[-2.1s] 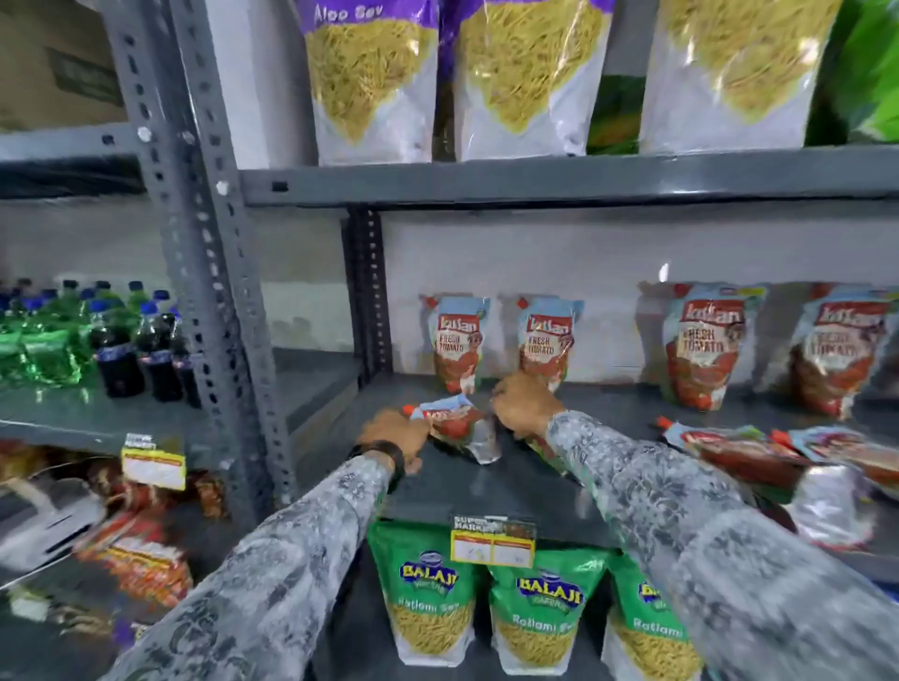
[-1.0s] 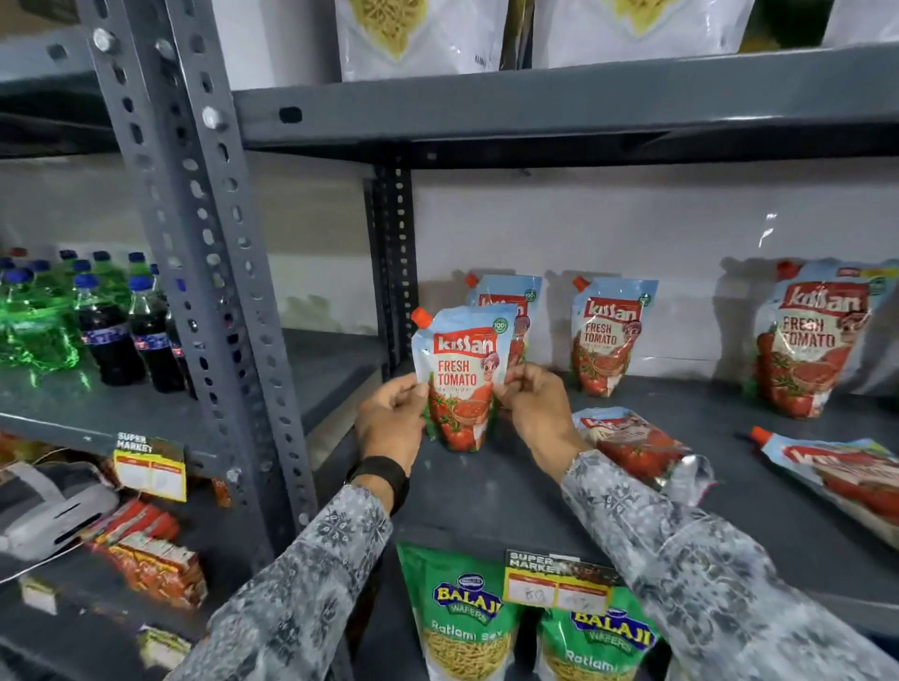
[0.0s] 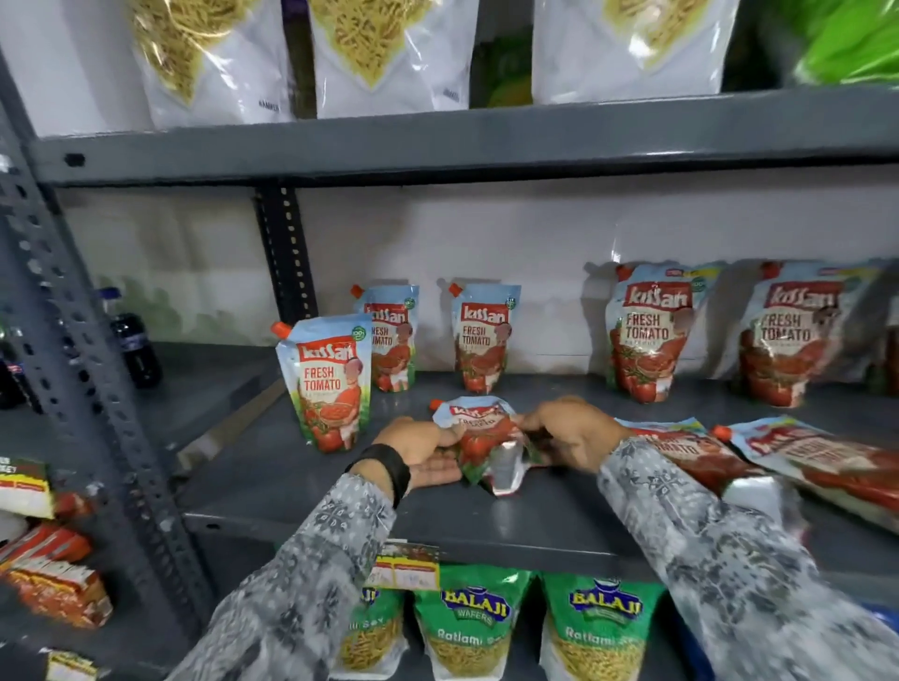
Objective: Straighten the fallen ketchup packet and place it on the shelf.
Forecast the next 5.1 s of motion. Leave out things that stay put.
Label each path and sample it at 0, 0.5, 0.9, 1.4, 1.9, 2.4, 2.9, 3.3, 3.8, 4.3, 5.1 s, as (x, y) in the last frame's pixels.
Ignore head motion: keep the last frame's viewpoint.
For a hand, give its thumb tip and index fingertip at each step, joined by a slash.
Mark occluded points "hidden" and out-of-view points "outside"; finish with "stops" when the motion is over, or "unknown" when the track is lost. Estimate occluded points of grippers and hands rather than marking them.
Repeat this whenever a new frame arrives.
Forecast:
small Kissan ketchup pouch: (485, 438) (448, 355) (445, 387) (435, 384) stops
large Kissan ketchup pouch: (709, 463) (709, 463) (709, 463) (709, 463) (677, 478) (658, 393) (632, 378) stops
large Kissan ketchup pouch: (822, 462) (822, 462) (822, 462) (822, 462) (822, 462) (822, 462) (822, 462) (822, 462) (788, 480) (785, 425) (810, 389)
left hand: (467, 433)/(456, 438) (424, 372)/(415, 357) (422, 405)/(410, 385) (581, 424)/(576, 416) (660, 457)/(616, 463) (631, 382)/(629, 389) (602, 389)/(594, 377) (611, 403)/(601, 380) (875, 457)/(837, 469) (870, 437)/(800, 390) (816, 405)/(787, 367)
right hand: (513, 429)/(510, 432) (484, 366)/(489, 360) (484, 393)/(482, 386) (684, 382)/(677, 380) (734, 461)/(756, 471) (724, 397)/(723, 399) (680, 397)/(674, 388) (734, 407)/(732, 379) (881, 452)/(874, 444) outside/(895, 401) outside

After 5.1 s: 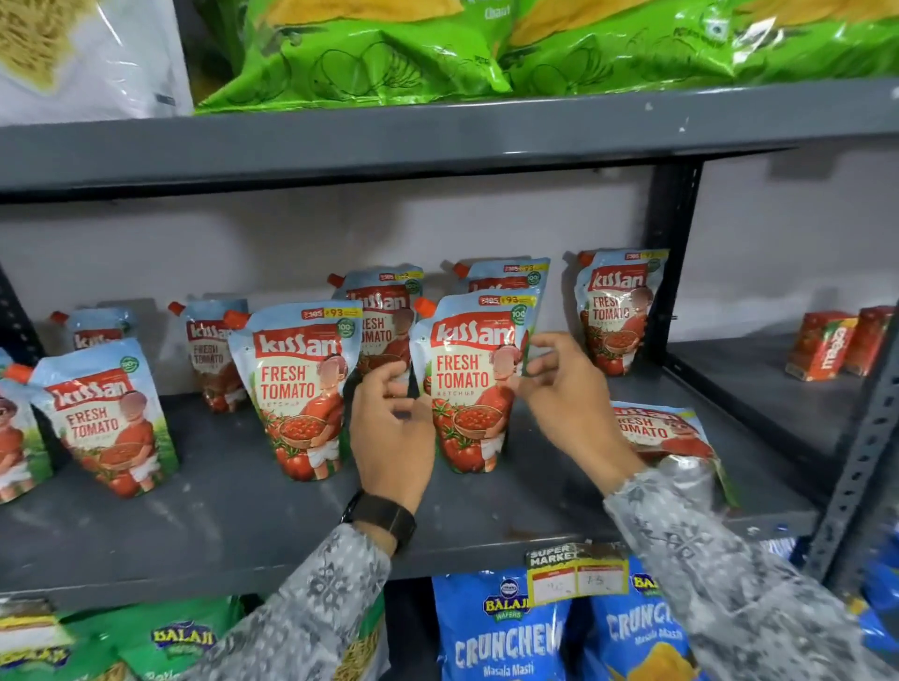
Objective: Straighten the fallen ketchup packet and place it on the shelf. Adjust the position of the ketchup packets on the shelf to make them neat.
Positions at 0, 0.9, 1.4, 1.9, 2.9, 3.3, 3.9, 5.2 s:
large Kissan ketchup pouch: (299, 389) (299, 389) (299, 389) (299, 389) (299, 389) (299, 389) (299, 389) (361, 385)
large Kissan ketchup pouch: (473, 379) (479, 379) (479, 379) (479, 379) (479, 379) (477, 379) (518, 370) (536, 380)
large Kissan ketchup pouch: (671, 448) (649, 446) (631, 372) (639, 364) (676, 362) stops
left hand: (428, 398)/(405, 366) (622, 437)/(622, 430) (608, 396)/(587, 365) (630, 417)/(625, 371) (451, 428)/(434, 399) (467, 438)/(448, 386) (515, 427)/(494, 380) (346, 439)/(337, 382)
right hand: (508, 374)/(526, 343) (676, 431)/(679, 421) (663, 384)/(697, 345) (659, 420)/(664, 371) (534, 442)/(547, 394) (489, 448)/(491, 390) (526, 433)/(532, 385) (364, 449)/(378, 394)

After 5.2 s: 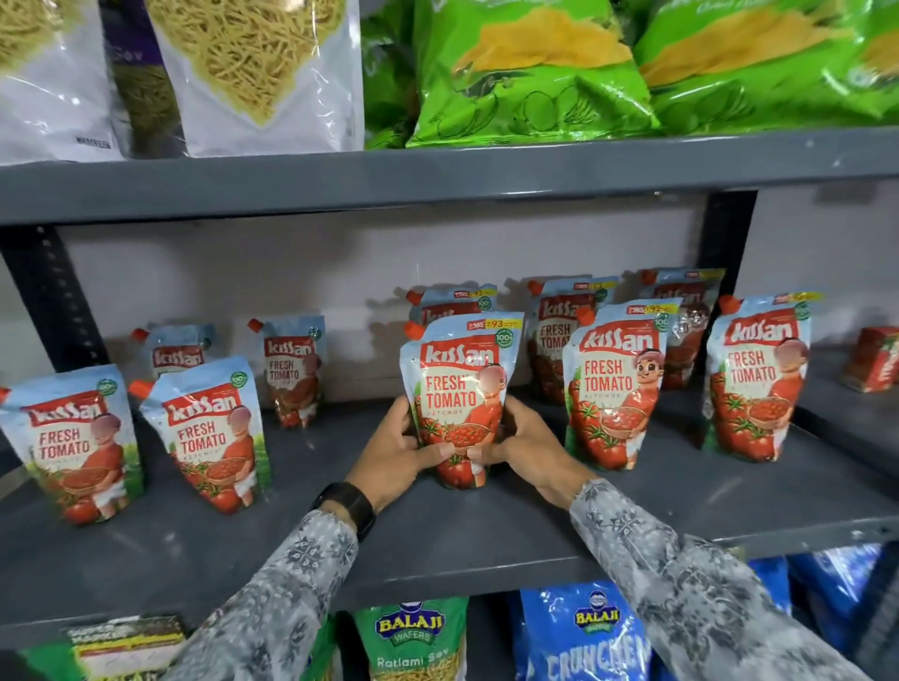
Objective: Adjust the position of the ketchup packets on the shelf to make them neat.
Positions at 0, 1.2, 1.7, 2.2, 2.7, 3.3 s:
small Kissan ketchup pouch: (74, 445) (74, 445) (74, 445) (74, 445) (82, 445) (123, 442)
small Kissan ketchup pouch: (211, 434) (211, 434) (250, 429) stops
left hand: (453, 451)/(437, 396) (176, 499)/(149, 472) (228, 482)/(232, 435) (162, 503)/(168, 476) (63, 503)/(59, 454) (95, 495)/(98, 449)
right hand: (467, 462)/(473, 407) (244, 493)/(270, 442) (258, 473)/(279, 435) (253, 487)/(286, 459) (73, 501)/(116, 438) (124, 492)/(150, 449)

